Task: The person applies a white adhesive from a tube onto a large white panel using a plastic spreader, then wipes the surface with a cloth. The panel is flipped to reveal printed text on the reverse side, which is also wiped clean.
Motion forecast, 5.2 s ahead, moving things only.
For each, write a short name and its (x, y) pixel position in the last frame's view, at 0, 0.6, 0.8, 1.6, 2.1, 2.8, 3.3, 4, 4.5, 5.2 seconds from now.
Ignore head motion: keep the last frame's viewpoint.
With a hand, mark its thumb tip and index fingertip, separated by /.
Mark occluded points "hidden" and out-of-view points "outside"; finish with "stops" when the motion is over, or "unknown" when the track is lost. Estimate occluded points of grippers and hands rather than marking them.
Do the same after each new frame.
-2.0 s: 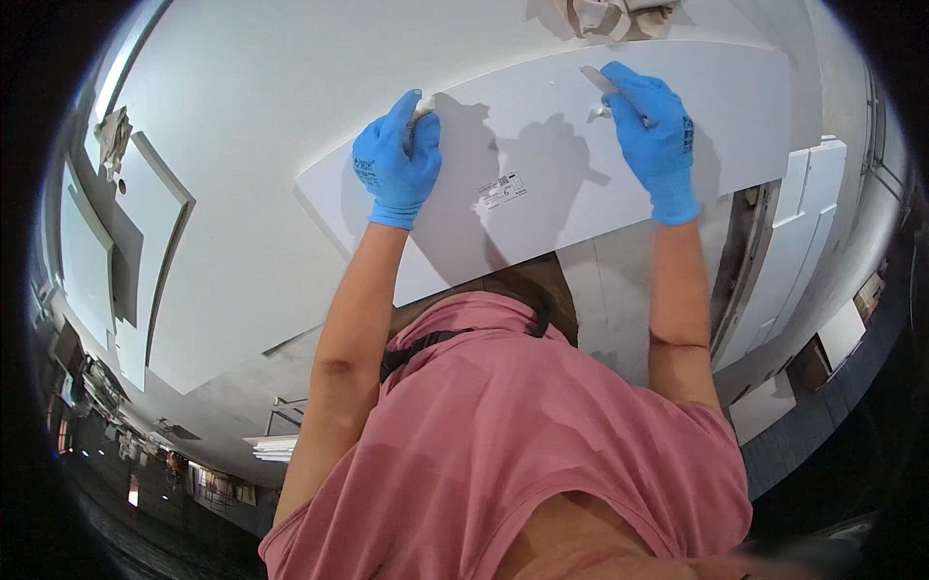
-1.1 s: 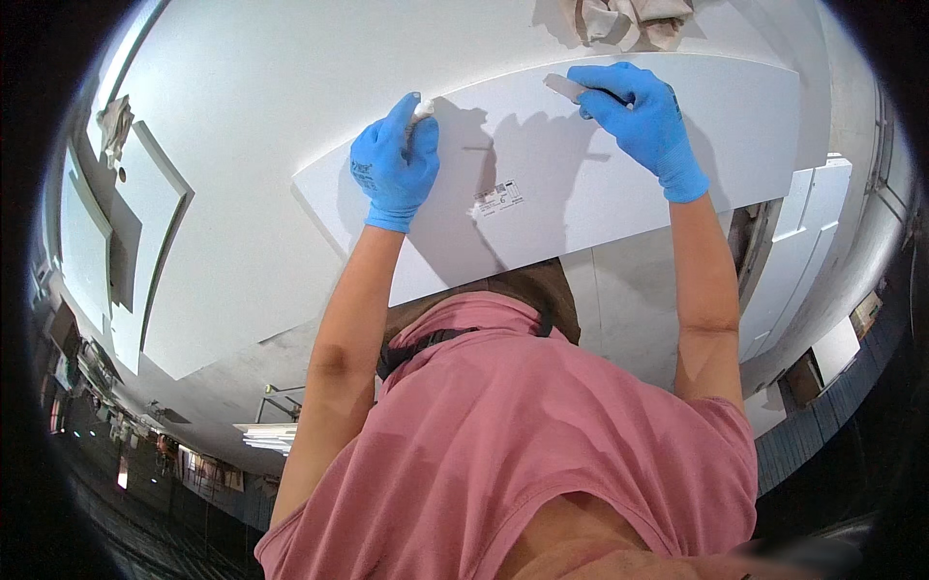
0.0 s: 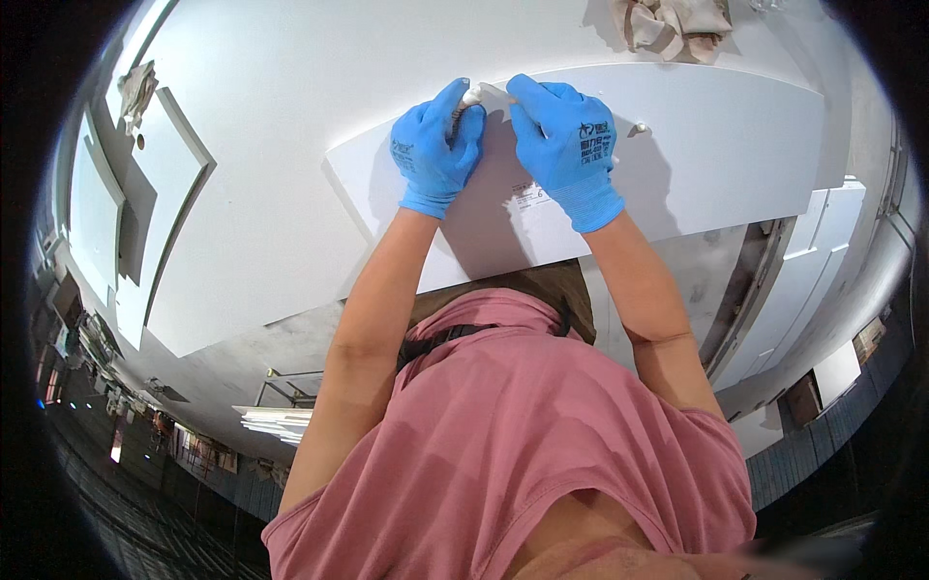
thin plastic spreader: (537, 113) (528, 121) (589, 124) (640, 96) (635, 95) (657, 102) (617, 180) (584, 221) (615, 195) outside
small white adhesive wad: (469, 97) (472, 97) (470, 96) (466, 96) (463, 96) (463, 93) (528, 109) (537, 145) (514, 113) (474, 89)
beige cloth: (674, 28) (674, 28) (674, 28) (674, 28) (674, 28) (674, 28) (674, 28) (674, 28) (674, 28) outside
left hand: (478, 106)/(469, 81) (477, 108)/(470, 82) (475, 106)/(468, 82) (473, 106)/(462, 84) (472, 104)/(459, 81) (469, 100)/(458, 79) (530, 121)/(531, 93) (541, 169)/(538, 129) (521, 134)/(515, 100) (484, 98)/(473, 74)
right hand: (520, 107)/(514, 90) (521, 135)/(508, 105) (574, 125)/(562, 96) (636, 97)/(628, 94) (627, 92)/(620, 86) (646, 95)/(644, 79) (621, 135)/(593, 123) (588, 171)/(547, 155) (611, 151)/(595, 135) (628, 1)/(631, 2)

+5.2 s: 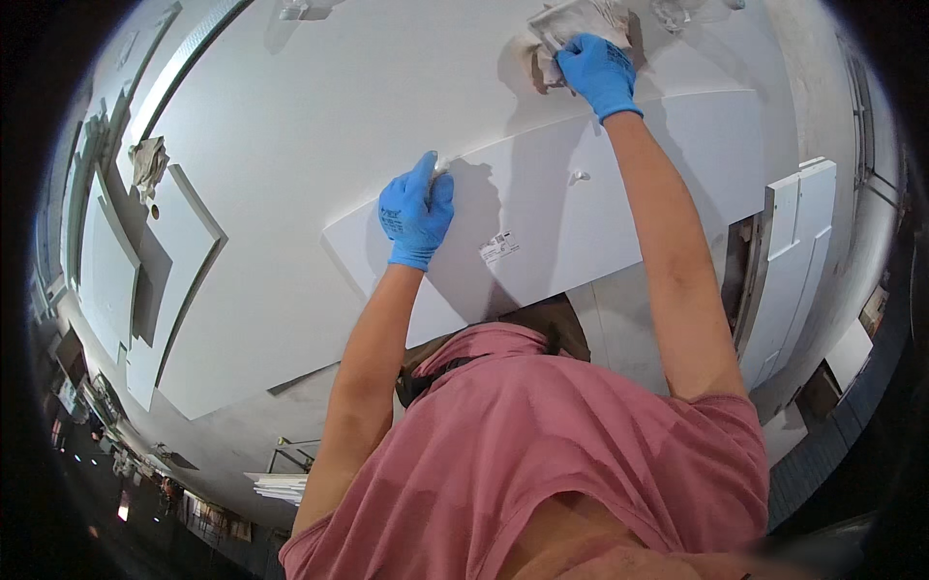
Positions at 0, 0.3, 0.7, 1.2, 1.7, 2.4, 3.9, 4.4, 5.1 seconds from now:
thin plastic spreader: (559, 45) (555, 39) (548, 30) stops
small white adhesive wad: (438, 167) (442, 163) (443, 160) (485, 206) (485, 304) (490, 341) hidden hidden hidden
tiny white scrap: (581, 175) (581, 175) (581, 175) (550, 198) (495, 315) hidden hidden hidden hidden
beige cloth: (578, 32) (498, 18) (516, 2) (516, 2) (516, 2) (516, 2) (516, 2) outside outside
left hand: (448, 173)/(437, 154) (449, 170)/(438, 151) (449, 169)/(438, 150) (486, 219)/(491, 198) (483, 309)/(491, 288) (487, 336)/(490, 326) (410, 148)/(380, 134) stops
right hand: (561, 59)/(566, 58) (507, 3)/(523, 4) (583, 166)/(596, 140) (549, 202)/(546, 183) (496, 312)/(488, 296) (495, 352)/(502, 333) (548, 30)/(559, 23) outside outside

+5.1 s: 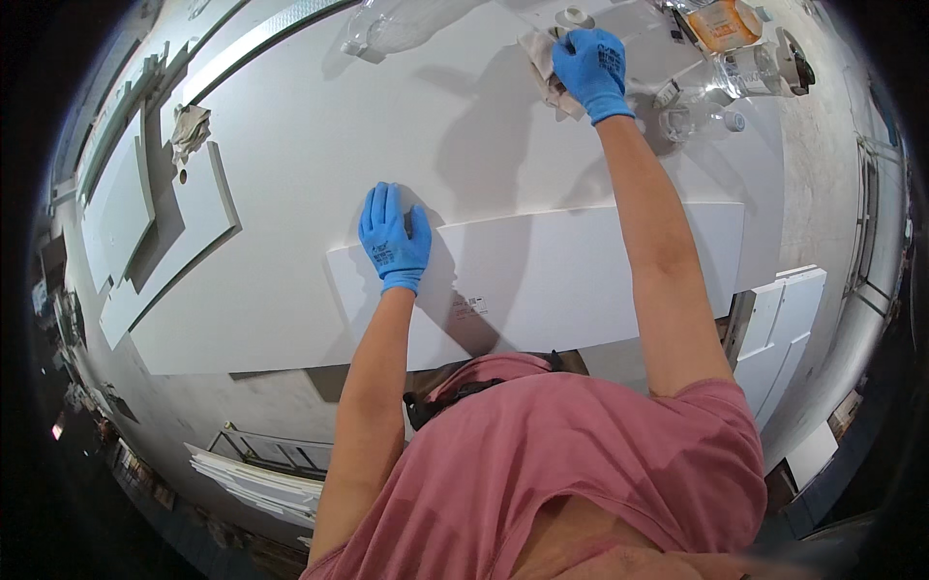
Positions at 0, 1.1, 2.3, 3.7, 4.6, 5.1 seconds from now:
large white panel: (544, 281) (544, 281) (544, 281) (535, 275) (575, 256) (575, 256)
beige cloth: (552, 70) (561, 69) (495, 234) (391, 282) (667, 195) (553, 227)
left hand: (415, 208)/(393, 186) (418, 204)/(395, 184) (332, 251)/(324, 235) (354, 311)/(348, 286) (480, 279)/(466, 254) (527, 263)/(516, 237)
right hand: (556, 46)/(568, 51) (568, 79)/(566, 68) (491, 242)/(486, 225) (391, 300)/(380, 284) (674, 220)/(674, 204) (597, 244)/(588, 220)

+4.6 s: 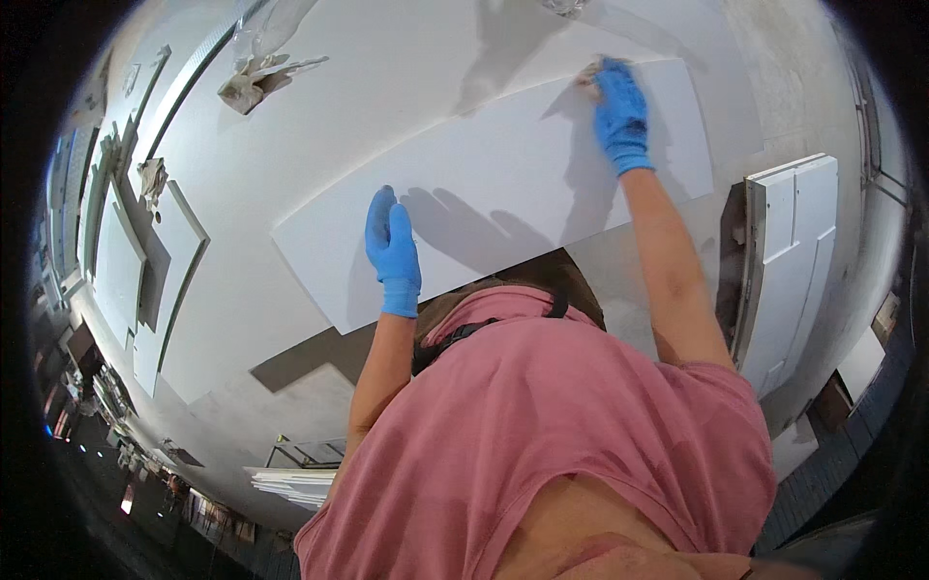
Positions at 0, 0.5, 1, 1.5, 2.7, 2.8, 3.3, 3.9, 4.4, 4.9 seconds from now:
large white panel: (511, 181) (511, 181) (511, 181) (511, 181) (511, 181) (511, 181) (511, 181) (511, 181) (511, 181) (485, 178)
beige cloth: (595, 78) (484, 139) (709, 110) (656, 115) (611, 137) (601, 142) (683, 136) (683, 121) (624, 80) (523, 186)
clear plastic bottle: (563, 4) (563, 4) (563, 4) outside (558, 203) (556, 204) (495, 71) (414, 10) (437, 26) hidden
left hand: (393, 211)/(379, 194) (423, 179)/(410, 160) (517, 98)/(459, 60) outside (585, 166)/(594, 196) (584, 173)/(589, 201) (509, 79)/(503, 51) (443, 5)/outside (375, 82)/(314, 77) (332, 313)/(311, 321)
right hand: (599, 95)/(591, 78) (513, 143)/(490, 121) (720, 110)/(718, 98) (672, 118)/(660, 102) (635, 142)/(614, 136) (623, 143)/(603, 140) (673, 145)/(681, 124) (662, 132)/(674, 111) (607, 104)/(613, 77) (525, 213)/(511, 190)

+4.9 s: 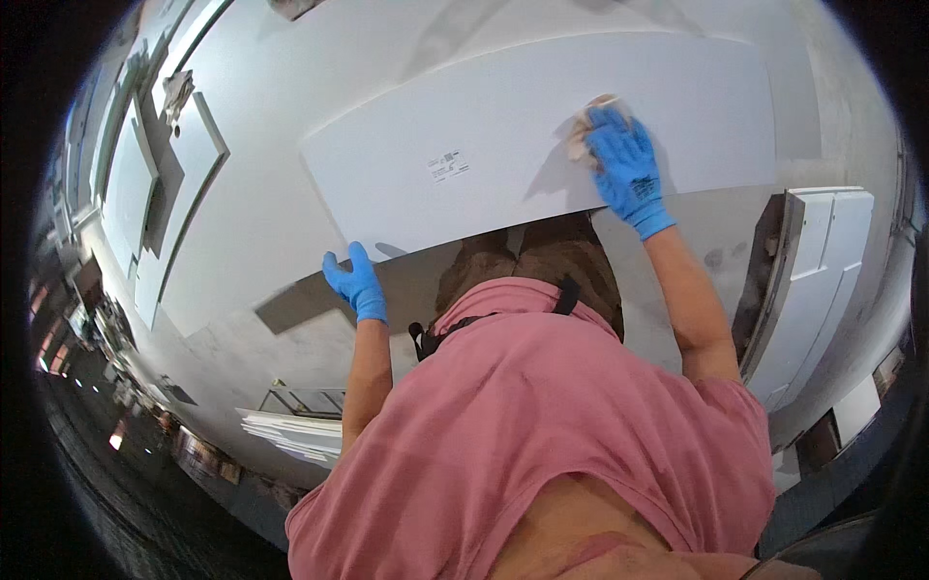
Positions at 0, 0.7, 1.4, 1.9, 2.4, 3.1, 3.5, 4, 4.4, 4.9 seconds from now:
large white panel: (537, 130) (554, 123) (544, 127) (544, 130) (548, 122) (552, 114) (539, 116) (541, 109) (538, 112) (547, 109)
beige cloth: (595, 130) (355, 136) (638, 39) (691, 54) (304, 158) (312, 197) (329, 145) (316, 190) (459, 230) (313, 197)
left hand: (353, 243)/(328, 251) (377, 253)/(376, 248) (377, 255)/(372, 248) (381, 254)/(375, 247) (385, 253)/(379, 245) (392, 250)/(385, 241) (388, 247)/(384, 240) (373, 249)/(381, 240) (338, 264)/(382, 238) (365, 244)/(378, 237)
right hand: (592, 160)/(583, 132) (378, 151)/(362, 131) (641, 49)/(626, 35) (690, 58)/(688, 45) (329, 158)/(314, 144) (340, 203)/(322, 193) (356, 144)/(340, 132) (343, 197)/(323, 182) (476, 243)/(457, 236) (337, 207)/(321, 191)

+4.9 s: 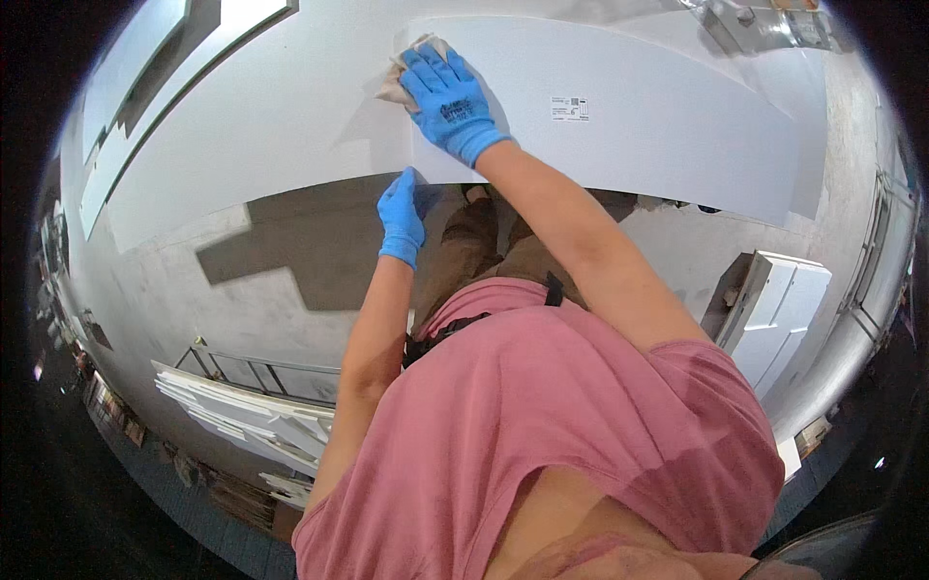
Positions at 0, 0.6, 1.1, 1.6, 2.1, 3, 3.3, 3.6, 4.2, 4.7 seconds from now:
large white panel: (617, 110) (610, 111) (622, 114) (615, 117) (605, 126) (608, 134) (620, 132) (616, 135) (649, 136) (673, 130)
beige cloth: (411, 72) (594, 158) (425, 173) (713, 185) (742, 76) (820, 144) (802, 78) (780, 78) stops
left hand: (401, 170)/(413, 170) (379, 170)/(417, 171) (372, 168)/(415, 160) (391, 170)/(400, 167) (432, 169)/(440, 170) (448, 170)/(463, 168) (459, 164)/(478, 155) (464, 182)/(479, 172) (480, 197)/(486, 180) (497, 164)/(499, 148)
right hand: (411, 105)/(407, 78) (567, 191)/(582, 155) (444, 201)/(425, 176) (712, 202)/(713, 184) (742, 90)/(744, 67) (822, 152)/(824, 140) (805, 90)/(808, 73) (758, 73)/(761, 57) (716, 87)/(719, 67) (757, 86)/(766, 90)

